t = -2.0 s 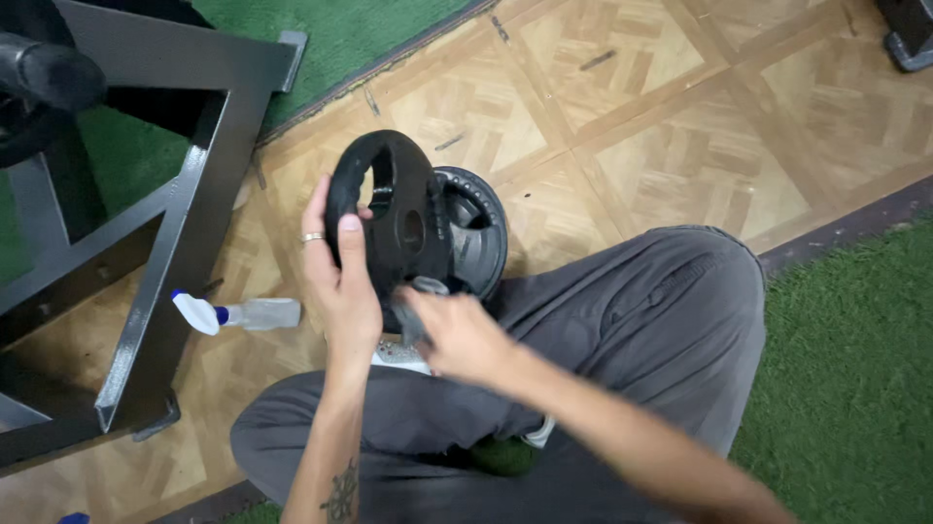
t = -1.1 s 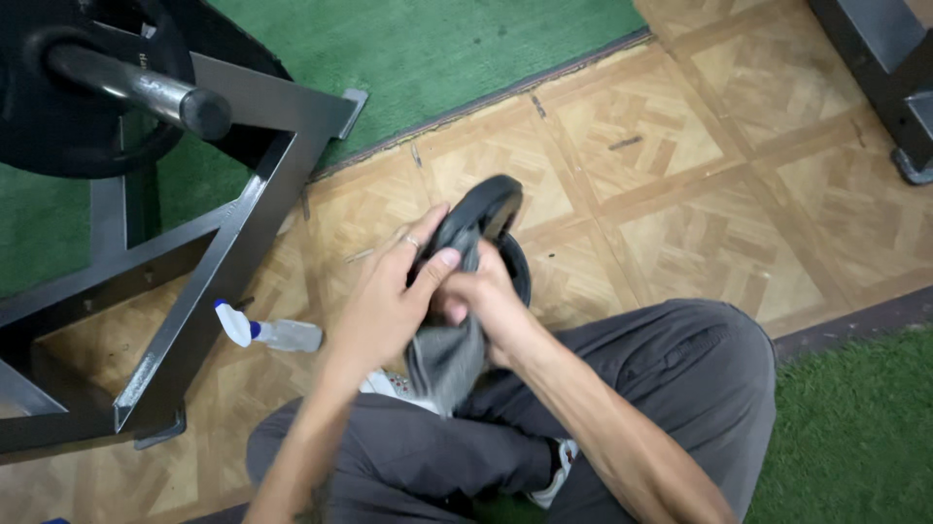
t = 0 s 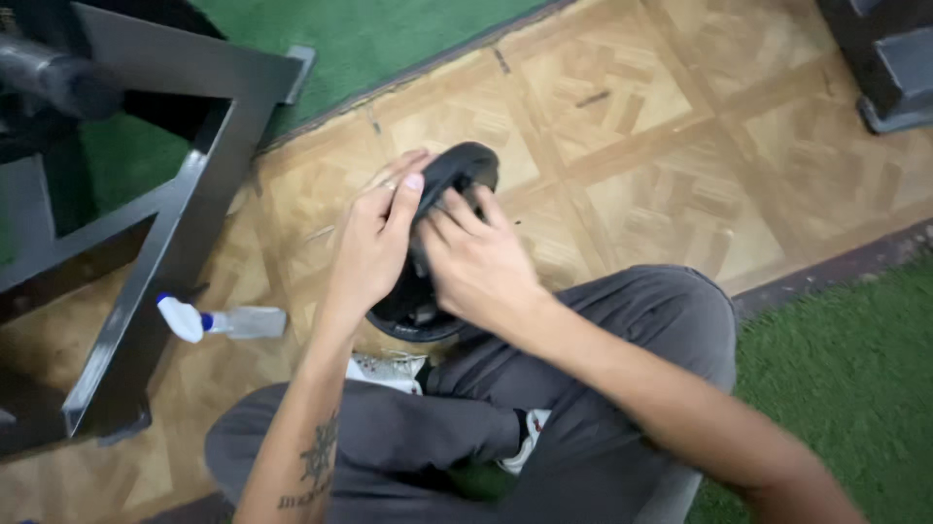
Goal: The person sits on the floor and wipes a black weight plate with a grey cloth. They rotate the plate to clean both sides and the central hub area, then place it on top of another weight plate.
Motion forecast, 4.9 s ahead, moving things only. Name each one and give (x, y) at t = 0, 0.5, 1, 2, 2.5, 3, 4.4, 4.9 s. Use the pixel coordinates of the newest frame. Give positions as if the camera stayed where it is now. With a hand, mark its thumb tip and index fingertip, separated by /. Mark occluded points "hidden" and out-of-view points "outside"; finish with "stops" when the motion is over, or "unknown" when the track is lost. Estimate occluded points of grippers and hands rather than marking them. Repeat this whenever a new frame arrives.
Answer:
black weight plate: (434, 226) (429, 228) (412, 225) (407, 235) (431, 250) (424, 225) (424, 243) (437, 264)
grey cloth: (434, 245) (439, 241) (435, 284) (427, 249) (401, 173) (403, 200) (399, 218) (486, 237)
left hand: (420, 183)/(439, 161) (425, 179)/(437, 155) (375, 174)/(393, 155) (384, 220)/(385, 178) (447, 276)/(401, 219) (461, 279)/(424, 222) (416, 274)/(400, 275) (437, 320)/(400, 284)
right hand: (442, 264)/(420, 227) (477, 295)/(438, 255) (453, 314)/(430, 287) (429, 258)/(414, 235) (379, 199)/(391, 173) (389, 221)/(379, 208) (357, 312)/(347, 273) (511, 163)/(472, 194)

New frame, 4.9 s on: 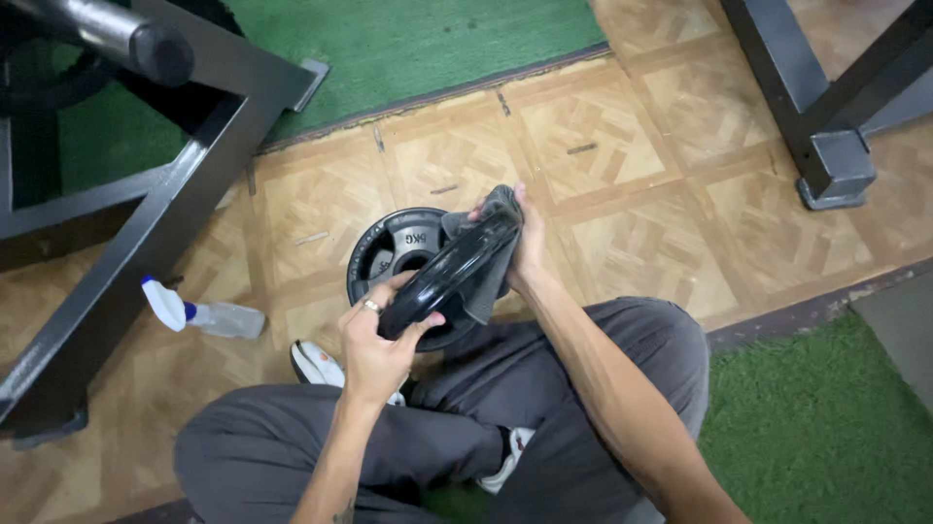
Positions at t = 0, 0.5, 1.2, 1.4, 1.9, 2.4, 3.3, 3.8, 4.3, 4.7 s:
black weight plate: (449, 272) (410, 284) (426, 245) (431, 250) (408, 251) (413, 247) (413, 252) (413, 249) stops
grey cloth: (491, 255) (467, 293) (504, 221) (479, 198) (470, 247) (461, 215) (425, 276) (412, 312) (433, 312) (433, 271)
left hand: (451, 322)/(420, 284) (393, 329)/(346, 264) (391, 278)/(369, 272) (403, 283)/(392, 254) (382, 291)/(354, 278) (403, 286)/(369, 284) (391, 237)/(407, 187) (387, 233)/(403, 187) (400, 249)/(401, 189) (391, 242)/(387, 185)
right hand: (523, 191)/(483, 214) (496, 228)/(467, 232) (524, 177)/(506, 203) (473, 197)/(464, 192) (498, 189)/(480, 209) (479, 167)/(472, 158) (402, 334)/(418, 287) (399, 325)/(423, 305) (414, 327)/(442, 311) (415, 301)/(427, 280)

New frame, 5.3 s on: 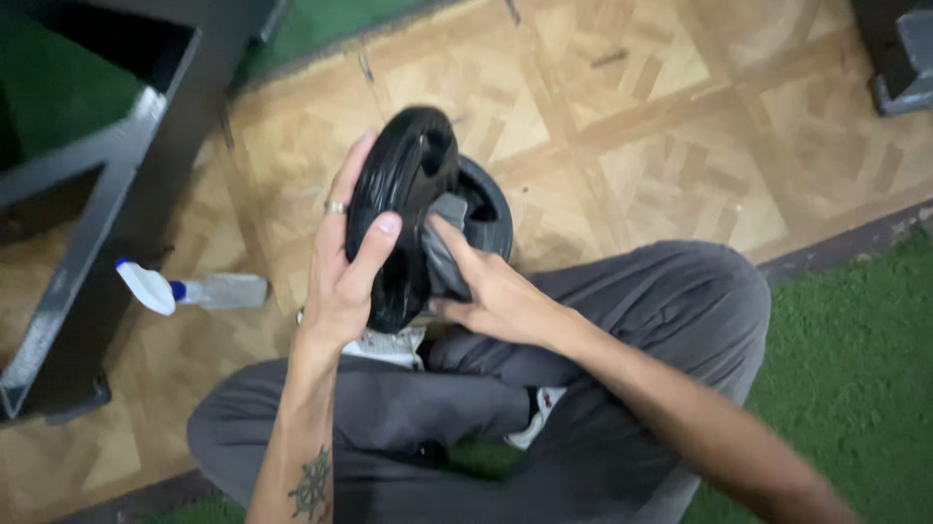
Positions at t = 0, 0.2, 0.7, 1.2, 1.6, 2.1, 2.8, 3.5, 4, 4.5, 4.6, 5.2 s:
black weight plate: (401, 218) (402, 213) (411, 219) (416, 223) (403, 219) (398, 221) (407, 215) (370, 262) (373, 280) (406, 273) (414, 264) (472, 253)
grey cloth: (445, 245) (453, 235) (459, 281) (449, 243) (487, 242) (447, 171) (432, 268) (438, 293) (449, 260) (449, 217) (461, 210) (498, 183)
left hand: (395, 220)/(369, 139) (404, 224)/(377, 139) (402, 227)/(385, 150) (411, 230)/(389, 144) (387, 220)/(366, 142) (381, 224)/(343, 150) (363, 216)/(332, 150) (316, 317)/(280, 242) (346, 308)/(313, 249) (406, 303)/(368, 233) (421, 289)/(388, 215) (479, 239)/(448, 194)
right hand: (434, 318)/(429, 225) (464, 274)/(429, 232) (450, 262)/(443, 255) (474, 276)/(429, 239) (485, 267)/(491, 212) (447, 181)/(464, 156) (407, 297)/(442, 260) (448, 258)/(432, 242) (477, 277)/(462, 268) (472, 251)/(435, 205) (458, 255)/(437, 203) (485, 262)/(498, 180)

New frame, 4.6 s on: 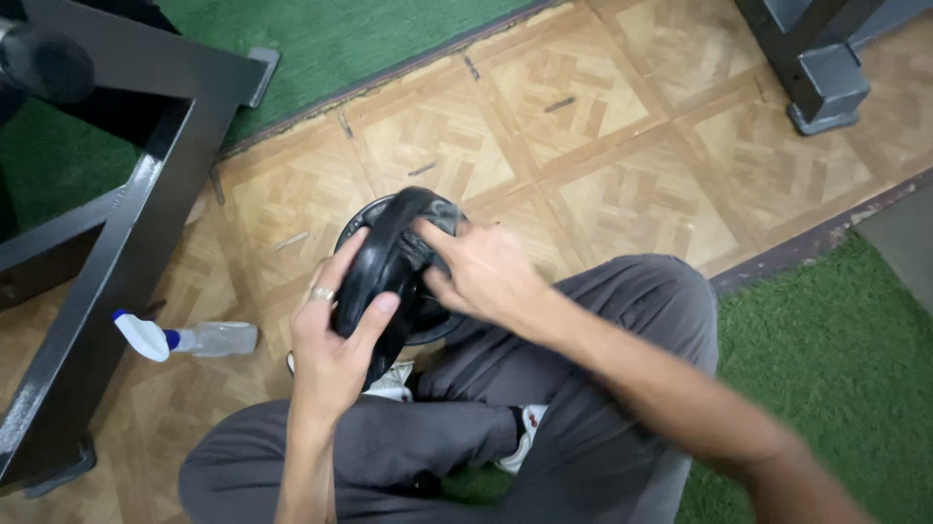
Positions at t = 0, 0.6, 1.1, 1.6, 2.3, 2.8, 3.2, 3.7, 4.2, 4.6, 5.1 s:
black weight plate: (391, 279) (440, 266) (419, 245) (410, 253) (376, 266) (399, 271) (395, 256) (393, 259) (384, 267) (388, 278) (383, 284)
grey cloth: (434, 236) (457, 205) (455, 218) (498, 310) (423, 177) (406, 242) (394, 295) (412, 329) (426, 296) (442, 250) (420, 232)
left hand: (397, 301)/(366, 238) (446, 254)/(417, 217) (438, 244)/(408, 213) (337, 190)/(359, 196) (369, 244)/(368, 174) (374, 239)/(403, 184) (349, 219)/(376, 170) (376, 231)/(375, 177) (353, 244)/(357, 186) (368, 280)/(357, 223) (351, 283)/(341, 226)
right hand: (435, 276)/(413, 231) (452, 272)/(458, 202) (453, 191)/(448, 168) (525, 252)/(519, 283) (412, 159)/(443, 137) (403, 302)/(387, 276) (381, 324)/(397, 311) (392, 331)/(417, 316) (422, 297)/(434, 276) (439, 247)/(445, 234) (430, 240)/(399, 237)

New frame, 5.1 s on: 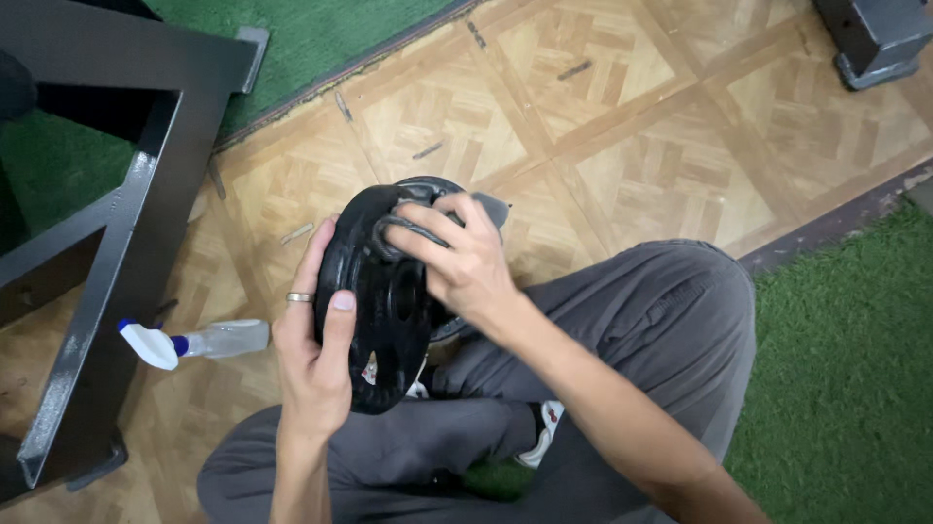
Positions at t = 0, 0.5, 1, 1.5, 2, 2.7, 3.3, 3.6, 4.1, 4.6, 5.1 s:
black weight plate: (376, 298) (385, 302) (398, 287) (392, 301) (368, 303) (381, 285) (373, 285) (383, 293) (381, 308) (346, 295) (332, 295)
grey cloth: (415, 233) (476, 198) (489, 287) (453, 240) (428, 245) (403, 154) (391, 187) (377, 238) (371, 263) (417, 269) (423, 314)
left hand: (340, 302)/(326, 236) (364, 314)/(357, 244) (372, 267)/(371, 203) (376, 309)/(357, 243) (321, 304)/(312, 252) (358, 362)/(291, 329) (301, 309)/(279, 261) (331, 335)/(303, 284) (302, 324)/(273, 254) (241, 313)/(308, 272) (259, 297)/(275, 274)
right hand: (428, 242)/(393, 240) (429, 258)/(390, 256) (481, 259)/(473, 224) (446, 209)/(435, 219) (436, 218)/(429, 206) (405, 152)/(383, 128) (390, 175)/(384, 160) (371, 274)/(351, 270) (345, 302)/(340, 279) (424, 281)/(412, 270) (436, 315)/(425, 299)

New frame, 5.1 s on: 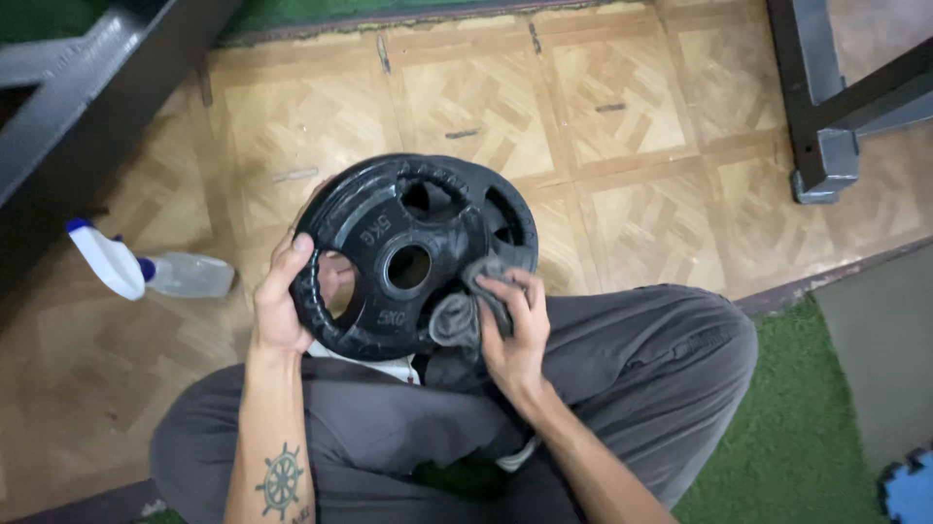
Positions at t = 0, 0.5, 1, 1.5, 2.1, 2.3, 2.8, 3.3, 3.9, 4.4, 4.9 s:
black weight plate: (394, 259) (394, 261) (395, 263) (396, 290) (390, 263) (391, 256) (386, 258) (388, 255) stops
grey cloth: (475, 301) (477, 294) (428, 290) (451, 273) (351, 367) (338, 357) (495, 247) (442, 297) (380, 302) (400, 313) (347, 328)
left hand: (313, 239)/(331, 218) (319, 245)/(340, 213) (335, 256)/(338, 201) (357, 283)/(352, 206) (323, 240)/(335, 213) (314, 243)/(320, 203) (305, 239)/(317, 221) (299, 238)/(324, 232) (306, 247)/(318, 230) (303, 238)/(316, 218) (309, 241)/(324, 222)
right hand: (486, 305)/(484, 287) (474, 312)/(483, 274) (444, 358)/(425, 305) (451, 321)/(435, 296) (354, 410)/(351, 357) (346, 372)/(346, 341) (510, 240)/(518, 209) (454, 312)/(447, 290) (398, 319)/(384, 301) (420, 329)/(393, 309) (362, 337)/(340, 325)

